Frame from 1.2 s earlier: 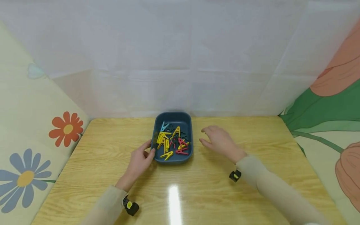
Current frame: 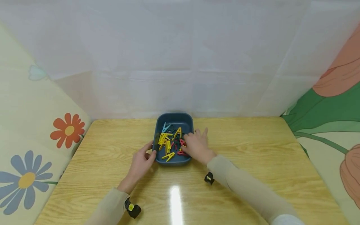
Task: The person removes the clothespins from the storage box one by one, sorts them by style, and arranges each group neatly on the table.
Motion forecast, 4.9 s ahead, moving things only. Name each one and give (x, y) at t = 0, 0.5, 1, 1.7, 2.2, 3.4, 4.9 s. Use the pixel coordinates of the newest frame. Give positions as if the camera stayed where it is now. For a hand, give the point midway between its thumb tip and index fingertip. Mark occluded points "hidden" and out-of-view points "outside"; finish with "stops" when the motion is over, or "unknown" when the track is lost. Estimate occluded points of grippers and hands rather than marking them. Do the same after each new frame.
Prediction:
red clothespin: (182, 143) (182, 143) (181, 138) (201, 121) (209, 121) (210, 123) hidden
right hand: (172, 144) (172, 144) (173, 141) (190, 124) (197, 124) (198, 124) (179, 123)

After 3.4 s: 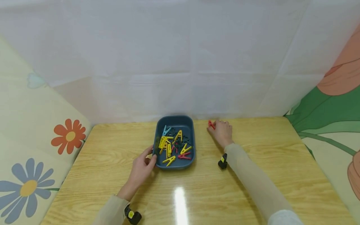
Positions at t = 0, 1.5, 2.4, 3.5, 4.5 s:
right hand: (198, 126) (179, 126) (164, 147) stops

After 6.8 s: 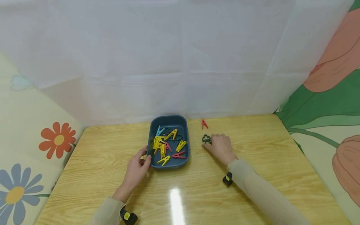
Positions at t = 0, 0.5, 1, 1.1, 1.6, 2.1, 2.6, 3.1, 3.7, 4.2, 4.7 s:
red clothespin: (178, 156) (178, 156) (178, 156) (178, 156) (178, 156) (178, 156) (178, 156) (178, 156) (177, 156) (176, 155) (174, 149)
right hand: (195, 145) (195, 142) (195, 141) (195, 141) (196, 138) (189, 132) (175, 134) (165, 146) (167, 154) (168, 151) (165, 149)

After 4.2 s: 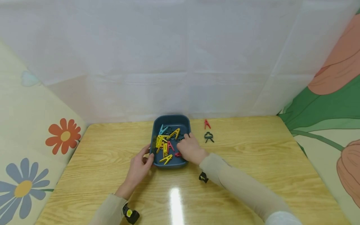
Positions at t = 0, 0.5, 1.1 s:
red clothespin: (178, 154) (176, 149) (198, 123)
right hand: (171, 150) (168, 148) (188, 126)

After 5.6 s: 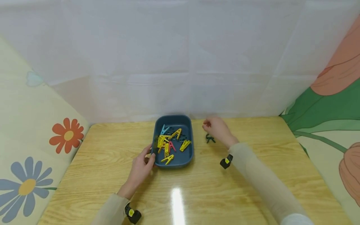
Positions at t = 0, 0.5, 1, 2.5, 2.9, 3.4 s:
yellow clothespin: (185, 145) (185, 145) (185, 145) (180, 147) (179, 141) (192, 127)
right hand: (191, 125) (176, 134) (171, 141) (172, 145) (170, 141) (182, 128)

